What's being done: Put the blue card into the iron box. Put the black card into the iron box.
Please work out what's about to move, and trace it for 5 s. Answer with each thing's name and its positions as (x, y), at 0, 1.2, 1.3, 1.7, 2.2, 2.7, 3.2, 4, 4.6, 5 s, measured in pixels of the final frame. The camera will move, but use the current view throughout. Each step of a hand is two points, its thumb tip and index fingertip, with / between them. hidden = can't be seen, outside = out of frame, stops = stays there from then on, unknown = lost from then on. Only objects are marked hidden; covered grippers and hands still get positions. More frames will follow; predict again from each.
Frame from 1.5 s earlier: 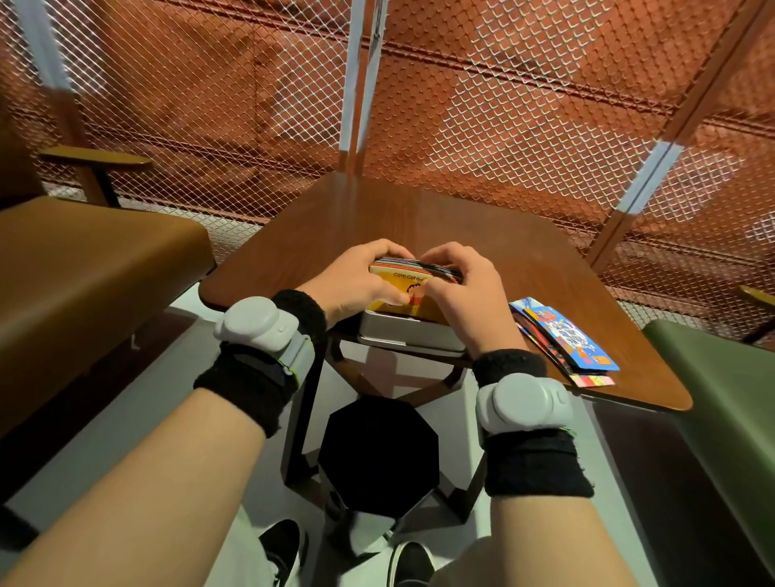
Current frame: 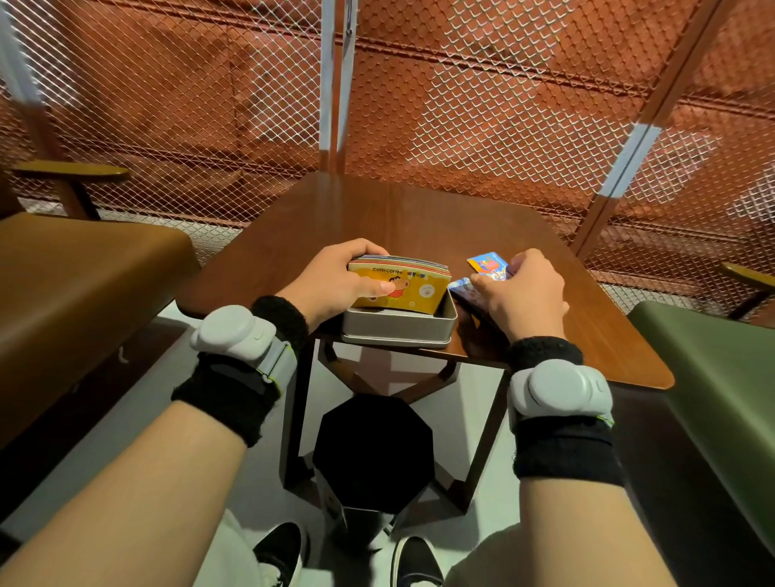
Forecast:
yellow card: (403, 289) (375, 281) (369, 272) hidden hidden hidden hidden hidden hidden hidden
blue and orange card: (496, 271) (410, 248) (402, 252) (384, 261) (382, 268) (390, 285) (401, 288) stops
light blue calligraphy card: (467, 290) (467, 290) (467, 290) (467, 290) (467, 290) (467, 290) (471, 290) (477, 290) (509, 217) (487, 223)
stack of cards: (401, 267) (371, 264) (366, 263) (355, 267) (370, 265) (384, 263) (401, 265) stops
left hand: (395, 284)/(394, 259) (388, 292)/(393, 263) (378, 294)/(392, 265) (375, 294)/(394, 263) (372, 295)/(387, 267) (379, 294)/(390, 265) (397, 286)/(392, 262) stops
right hand: (474, 270)/(507, 265) (392, 268)/(403, 230) (391, 272)/(396, 231) (391, 276)/(381, 234) (396, 275)/(371, 238) (408, 277)/(382, 258) (451, 243)/(436, 251) (462, 293)/(497, 299) (482, 226)/(527, 226) (460, 231)/(481, 226)

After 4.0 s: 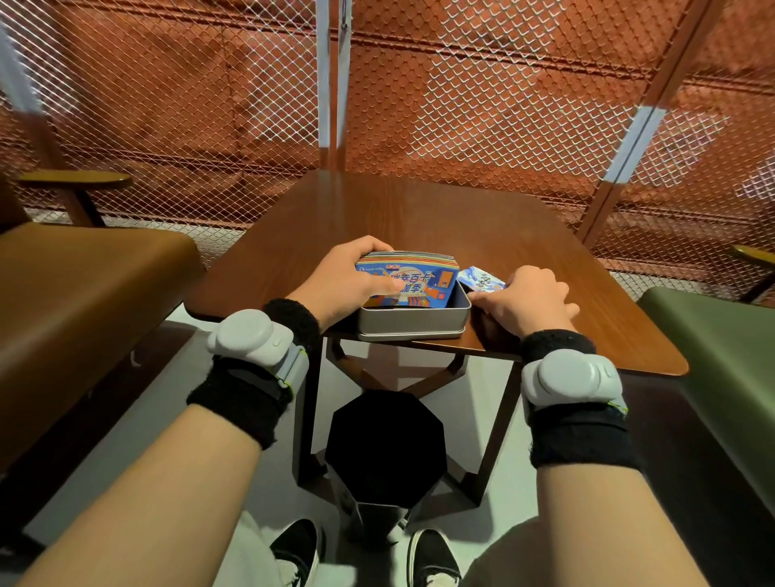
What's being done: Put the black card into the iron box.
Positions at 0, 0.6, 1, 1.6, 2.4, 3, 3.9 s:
light blue calligraphy card: (484, 282) (515, 207) (493, 214) (411, 264) (411, 287) stops
black card: (534, 323) (534, 323) (534, 323) hidden hidden (482, 291) (507, 236)
stack of cards: (409, 261) (409, 261) (408, 261) (363, 266) (408, 261) stops
right hand: (469, 286)/(504, 291) (488, 217)/(533, 216) (466, 223)/(487, 217) (447, 264)/(416, 248) (481, 265)/(452, 244) (465, 294)/(483, 284) (502, 228)/(506, 206)

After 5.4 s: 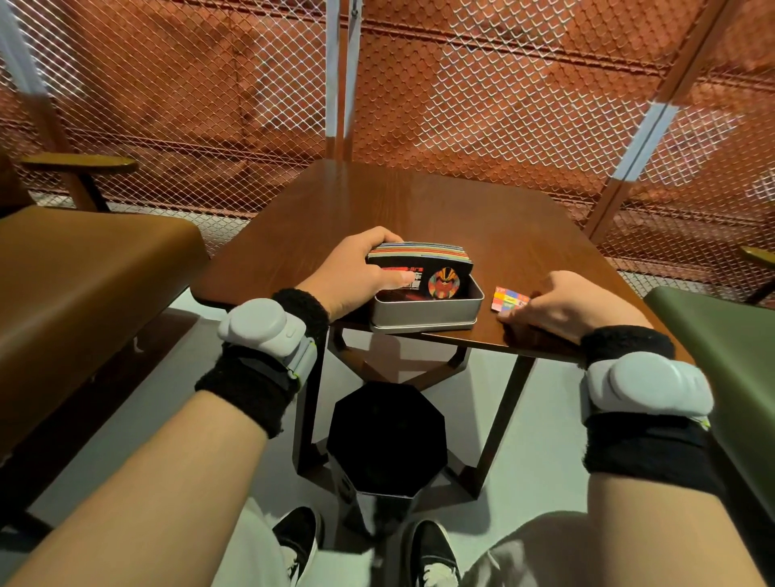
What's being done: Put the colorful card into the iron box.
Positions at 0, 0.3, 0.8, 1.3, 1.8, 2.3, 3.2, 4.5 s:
colorful checkered card: (513, 304) (519, 295) (519, 251) (463, 222) (417, 270) (422, 280) (422, 286) (437, 267)
iron box: (425, 311) (425, 311) (425, 311) (425, 311) (425, 311) (425, 311) (428, 321) (442, 298)
stack of cards: (420, 255) (421, 254) (421, 255) (416, 253) (409, 250) (421, 255) (424, 260) (435, 245)
left hand: (413, 273)/(407, 247) (413, 273)/(407, 249) (412, 271)/(408, 247) (403, 277)/(411, 248) (398, 288)/(407, 253) (410, 272)/(408, 235) (416, 277)/(416, 253) (420, 260)/(398, 223)
right hand: (501, 315)/(536, 308) (500, 306)/(538, 297) (529, 249)/(529, 232) (479, 222)/(471, 207) (431, 248)/(412, 238) (468, 252)/(480, 235) (447, 275)/(454, 262) (457, 257)/(472, 263)

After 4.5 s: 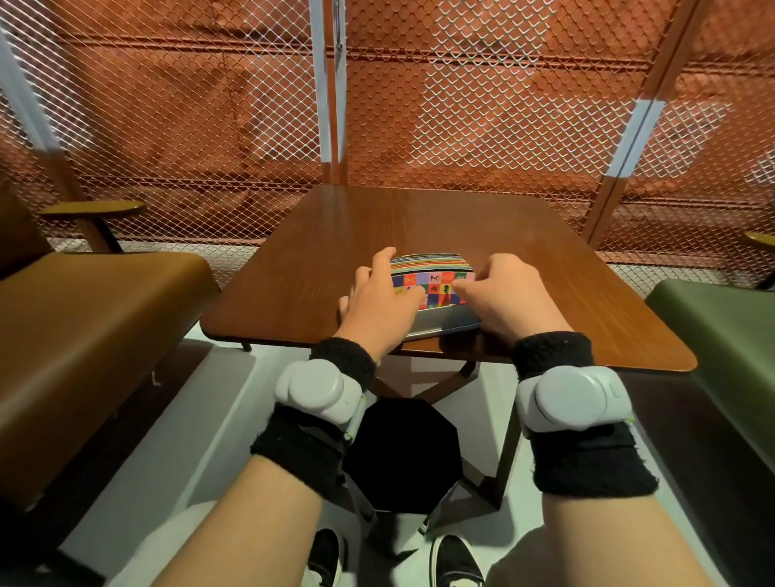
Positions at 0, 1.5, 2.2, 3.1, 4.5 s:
colorful checkered card: (431, 289) (439, 253) (437, 253) (445, 227) (438, 225)
iron box: (438, 318) (439, 279) (430, 277) (437, 247) (439, 242)
stack of cards: (430, 265) (442, 238) (438, 240) (446, 215) (440, 214)
left hand: (417, 281)/(393, 246) (426, 252)/(385, 228) (417, 278)/(405, 267) (428, 293)/(411, 284) (428, 254)/(384, 227)
right hand: (451, 275)/(467, 279) (453, 268)/(459, 262) (448, 277)/(461, 268) (434, 252)/(443, 220) (453, 252)/(475, 243)

